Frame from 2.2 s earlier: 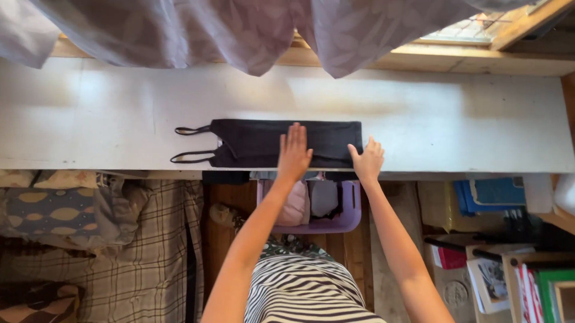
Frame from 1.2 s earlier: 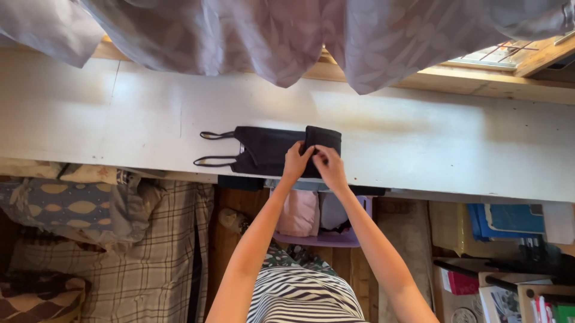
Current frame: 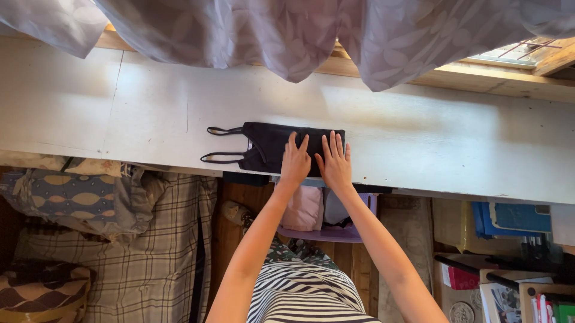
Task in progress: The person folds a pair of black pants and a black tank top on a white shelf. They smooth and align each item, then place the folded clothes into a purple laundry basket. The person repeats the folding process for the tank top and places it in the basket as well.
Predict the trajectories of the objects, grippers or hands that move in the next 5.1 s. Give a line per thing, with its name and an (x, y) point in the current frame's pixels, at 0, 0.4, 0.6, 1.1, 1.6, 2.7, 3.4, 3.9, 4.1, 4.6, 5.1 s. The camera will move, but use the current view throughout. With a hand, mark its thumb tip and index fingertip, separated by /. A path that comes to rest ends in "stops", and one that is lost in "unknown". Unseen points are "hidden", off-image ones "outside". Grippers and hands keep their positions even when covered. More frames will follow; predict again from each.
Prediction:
left hand: (305, 154)/(306, 135) (314, 151)/(315, 132) (315, 151)/(315, 131) (348, 134)/(340, 131) (345, 134)/(340, 131) (235, 162)/(225, 153) (214, 153)/(208, 150) (227, 143)/(224, 135) (256, 147)/(251, 133) (271, 160)/(273, 153) (246, 155)/(241, 143)
right hand: (314, 155)/(323, 135) (321, 149)/(330, 130) (332, 146)/(342, 130) (333, 178)/(334, 164) (329, 184)/(335, 167) (296, 154)/(298, 135) (228, 136)/(226, 126) (227, 130)/(220, 119) (247, 129)/(238, 119) (289, 144)/(287, 143) (272, 134)/(272, 130)

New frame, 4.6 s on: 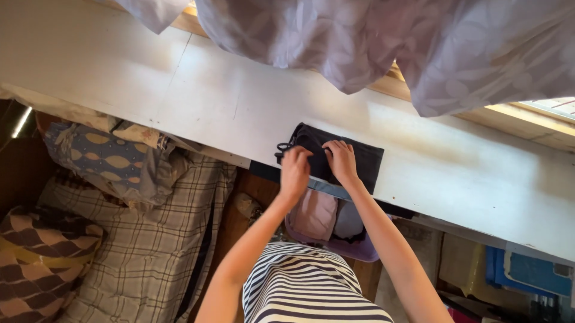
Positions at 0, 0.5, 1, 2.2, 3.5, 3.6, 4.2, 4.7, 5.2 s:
left hand: (306, 161)/(310, 155) (282, 152)/(280, 139) (275, 122)/(274, 117) (300, 127)/(297, 127) (300, 126)/(297, 129) (297, 126)/(294, 127) (288, 122)/(277, 118) (256, 150)/(252, 146) (285, 145)/(272, 127)
right hand: (326, 150)/(324, 148) (313, 137)/(314, 132) (296, 146)/(299, 133) (305, 130)/(308, 130) (307, 145)/(305, 135) (305, 146)/(304, 135) (293, 155)/(299, 135) (285, 155)/(288, 144) (290, 153)/(294, 147)

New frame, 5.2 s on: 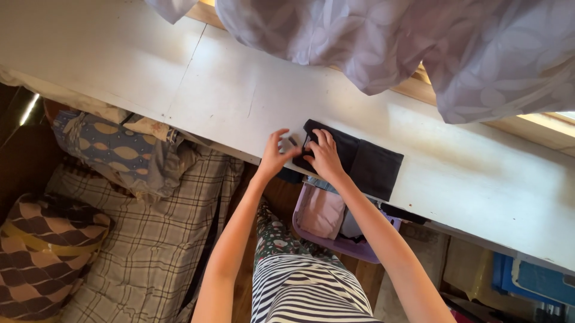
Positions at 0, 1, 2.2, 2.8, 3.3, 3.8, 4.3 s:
left hand: (302, 150)/(288, 130) (301, 135)/(293, 131) (312, 164)/(304, 146) (306, 152)/(305, 144) (303, 152)/(302, 149) (310, 155)/(310, 149) (307, 154)/(298, 150)
right hand: (304, 157)/(309, 151) (309, 155)/(309, 152) (314, 145)/(314, 147) (303, 152)/(315, 148) (305, 159)/(314, 144) (303, 165)/(319, 150) (321, 143)/(327, 128)

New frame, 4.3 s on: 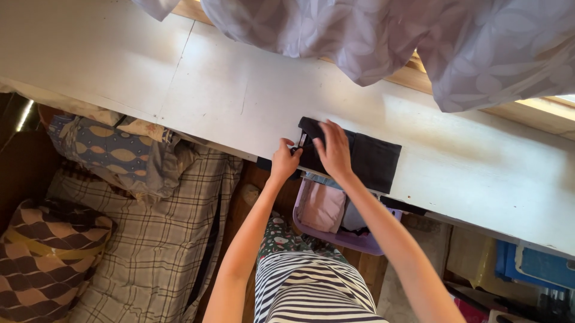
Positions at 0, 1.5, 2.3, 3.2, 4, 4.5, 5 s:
black tank top: (350, 155) (342, 157) (354, 155) (369, 163) (371, 164) (363, 172) (365, 171)
left hand: (301, 149)/(292, 145) (308, 137)/(287, 128) (331, 133)/(318, 117) (367, 168)/(371, 154) (368, 165)/(374, 144) (342, 162)/(331, 163) (341, 183)/(339, 180)
right hand: (315, 137)/(319, 122) (349, 155)/(361, 141) (379, 160)/(379, 153) (377, 167)/(394, 153) (370, 162)/(383, 145) (389, 195)/(390, 196) (382, 187)/(388, 183)

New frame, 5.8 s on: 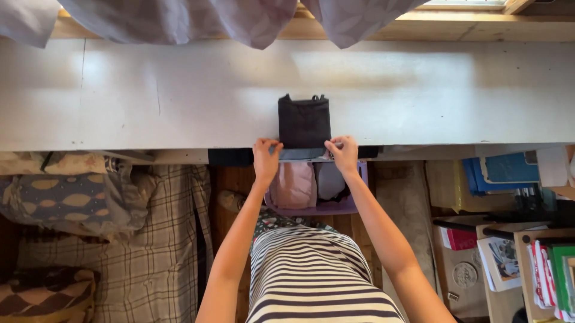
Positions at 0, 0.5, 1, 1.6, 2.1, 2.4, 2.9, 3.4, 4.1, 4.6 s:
left hand: (282, 145)/(277, 147) (282, 143)/(279, 142) (287, 137)/(284, 137) (287, 139)/(283, 137) (283, 135)/(281, 133) (283, 131)/(283, 141) (282, 120)/(276, 124) (281, 109)/(275, 112) (282, 101)/(275, 105) (300, 115)/(294, 95)
right hand: (323, 142)/(329, 142) (325, 140)/(331, 138) (324, 139)/(328, 140) (323, 138)/(328, 137) (329, 136)/(332, 136) (329, 136)/(334, 128) (330, 116)/(336, 116) (325, 111)/(329, 111) (321, 95)/(327, 94) (305, 113)/(310, 91)

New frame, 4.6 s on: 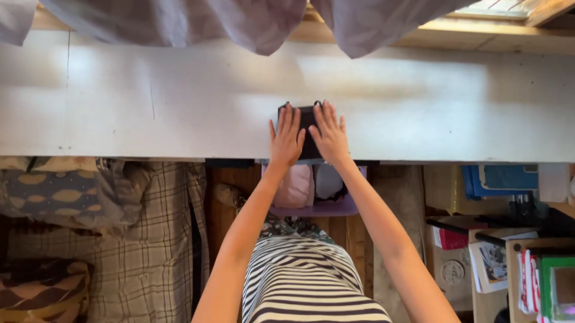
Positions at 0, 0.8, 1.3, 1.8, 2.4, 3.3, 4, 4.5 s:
left hand: (304, 130)/(298, 108) (283, 159)/(288, 156) (284, 160)/(286, 160) (280, 157)/(281, 153) (285, 153)/(285, 152) (291, 159)/(281, 155) (283, 153)/(277, 155) (299, 137)/(303, 124)
right hand: (310, 127)/(315, 105) (323, 158)/(323, 148) (332, 157)/(339, 154) (331, 153)/(333, 150) (333, 148)/(333, 147) (332, 151)/(333, 146) (332, 153)/(335, 150) (310, 134)/(310, 116)

